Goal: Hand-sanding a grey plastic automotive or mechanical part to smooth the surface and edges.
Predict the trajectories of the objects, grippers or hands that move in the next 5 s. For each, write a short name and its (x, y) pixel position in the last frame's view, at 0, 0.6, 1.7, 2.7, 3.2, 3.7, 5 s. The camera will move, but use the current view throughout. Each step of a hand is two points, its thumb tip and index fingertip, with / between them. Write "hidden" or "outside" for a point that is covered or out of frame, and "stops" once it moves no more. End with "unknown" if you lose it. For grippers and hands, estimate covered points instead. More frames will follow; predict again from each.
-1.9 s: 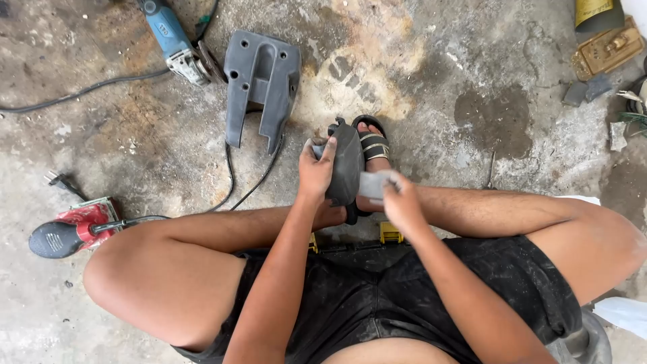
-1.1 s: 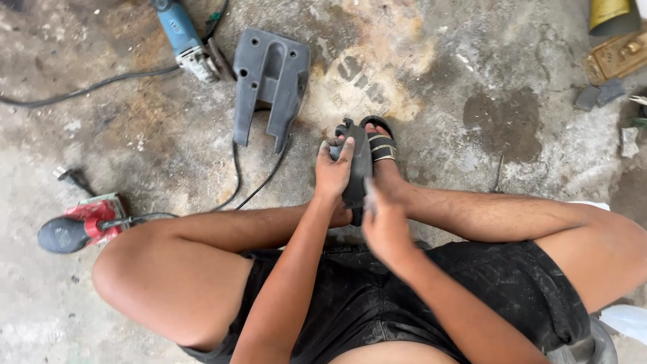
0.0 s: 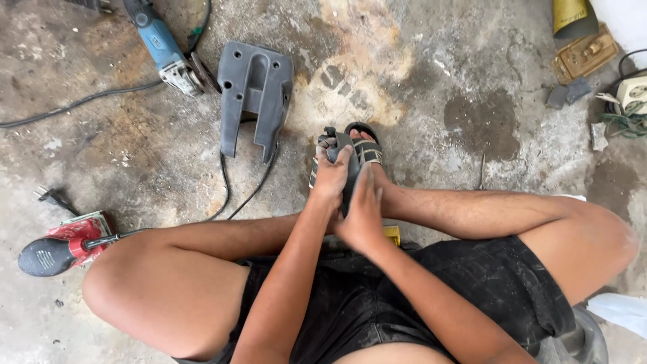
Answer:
small grey sandpaper piece: hidden (304, 101) (355, 120) (352, 186) (356, 195) (355, 190) hidden
left hand: (351, 143)/(342, 142) (337, 148)/(328, 147) (340, 137)/(333, 137) (331, 134)/(326, 134) (332, 136)/(326, 137) (327, 147)/(323, 145) (323, 154)/(321, 164)
right hand: (339, 218)/(365, 164) (348, 126)/(348, 116) (374, 121)/(373, 112) (354, 207)/(352, 179) (358, 211)/(356, 185) (355, 206)/(349, 184) (358, 164)/(346, 147)

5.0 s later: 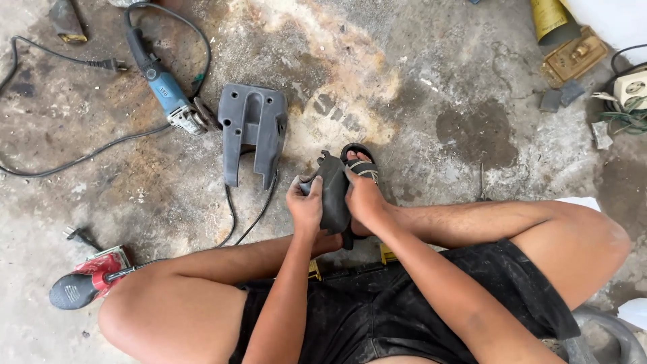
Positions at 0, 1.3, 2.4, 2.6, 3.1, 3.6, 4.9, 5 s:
dark grey curved plastic part: (334, 193) (335, 191) (336, 192) (334, 190) (336, 193) (357, 192) (349, 194) (349, 191)
small grey sandpaper piece: hidden hidden (354, 200) (350, 204) (386, 219) (394, 194) (361, 170) (360, 177)
left hand: (318, 179)/(317, 188) (313, 174)/(314, 186) (314, 173)/(314, 186) (313, 172)/(314, 183) (318, 173)/(317, 172) (350, 192)/(342, 183) (361, 207)/(346, 187) (360, 205)/(345, 189)
right hand: (351, 186)/(340, 171) (346, 208)/(335, 192) (351, 203)/(348, 197) (351, 208)/(345, 197) (390, 215)/(385, 204) (397, 191)/(396, 192) (369, 197)/(361, 178) (365, 209)/(354, 189)

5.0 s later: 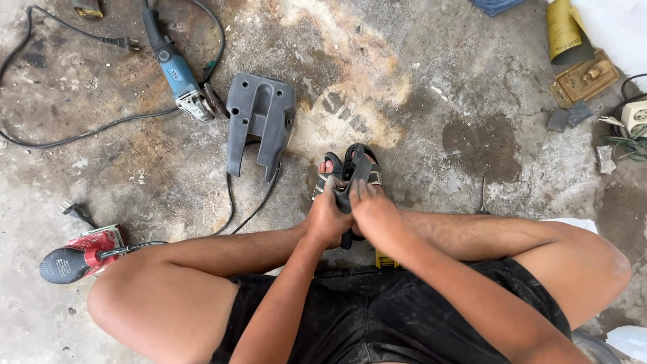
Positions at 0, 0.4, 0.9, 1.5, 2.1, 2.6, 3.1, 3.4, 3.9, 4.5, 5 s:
dark grey curved plastic part: (349, 188) (356, 187) (355, 185) (355, 185) (356, 189) (343, 179) (345, 176) (344, 176) stops
small grey sandpaper piece: (361, 176) (363, 173) (365, 170) (365, 170) (374, 184) (381, 195) (379, 184) (376, 179) (361, 176) (356, 179) (351, 180)
left hand: (358, 203)/(345, 187) (364, 208)/(349, 186) (367, 203)/(351, 181) (369, 201)/(345, 174) (363, 209)/(351, 188) (349, 197)/(336, 174) (348, 196)/(335, 171) (349, 196)/(335, 171) (351, 197)/(335, 172) (349, 195)/(334, 172) (348, 200)/(327, 168)
right hand: (362, 208)/(354, 187) (372, 173)/(368, 159) (371, 193)/(362, 177) (369, 194)/(360, 179) (376, 188)/(370, 180) (391, 196)/(376, 183) (380, 182)/(373, 174) (376, 181)/(374, 173) (367, 180)/(361, 178) (357, 199)/(350, 173) (354, 187)/(341, 182)

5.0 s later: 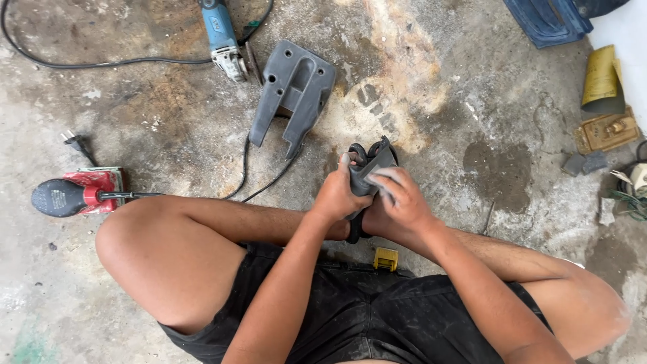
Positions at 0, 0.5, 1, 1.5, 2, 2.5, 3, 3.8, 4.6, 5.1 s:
small grey sandpaper piece: (378, 178) (373, 175) (376, 172) (377, 175) (375, 171) (384, 164) (376, 171) stops
right hand: (380, 185)/(369, 178) (375, 187)/(365, 177) (377, 183)/(366, 173) (378, 188)/(367, 178) (380, 183)/(365, 174) (385, 178)/(376, 166) (379, 188)/(366, 173) stops

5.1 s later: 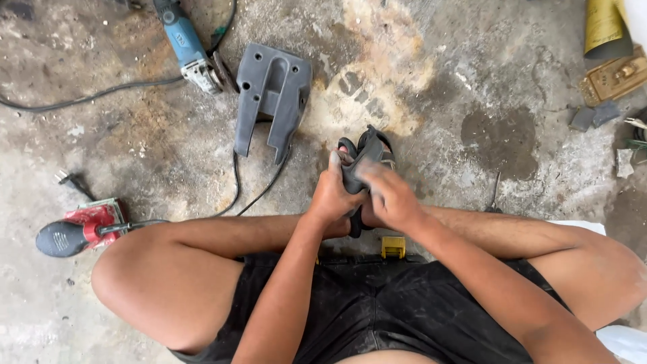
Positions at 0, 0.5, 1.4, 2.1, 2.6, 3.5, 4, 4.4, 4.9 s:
small grey sandpaper piece: (364, 168) (366, 165) (371, 162) (368, 163) (376, 152) (378, 148) (372, 155) (367, 161) (361, 170)
right hand: (370, 187)/(355, 174) (375, 182)/(354, 169) (379, 176)/(361, 165) (374, 177)/(355, 169) (383, 164)/(369, 158) (387, 155)/(371, 146) (382, 167)/(370, 154) (391, 147)/(379, 138) (369, 187)/(353, 174)

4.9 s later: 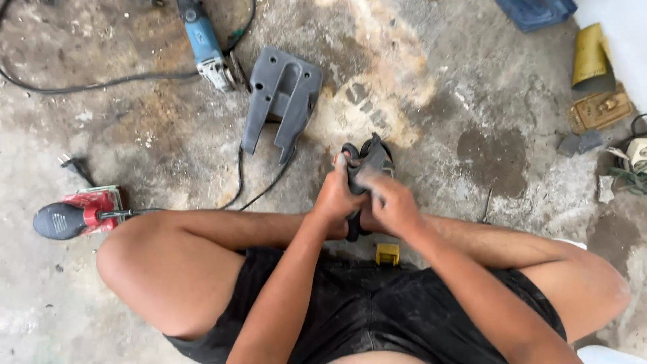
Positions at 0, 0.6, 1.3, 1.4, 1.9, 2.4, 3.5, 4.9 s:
small grey sandpaper piece: (364, 176) (383, 162) (375, 175) (373, 180) (379, 173) (385, 166) (389, 173) (381, 174)
left hand: (370, 190)/(355, 163) (370, 196)/(360, 167) (372, 196)/(360, 166) (376, 201)/(363, 170) stops
right hand: (370, 193)/(357, 179) (389, 181)/(374, 163) (370, 191)/(369, 169) (372, 204)/(362, 185) (385, 174)/(378, 157) (382, 188)/(370, 169) (389, 185)/(381, 157) (381, 200)/(378, 183)

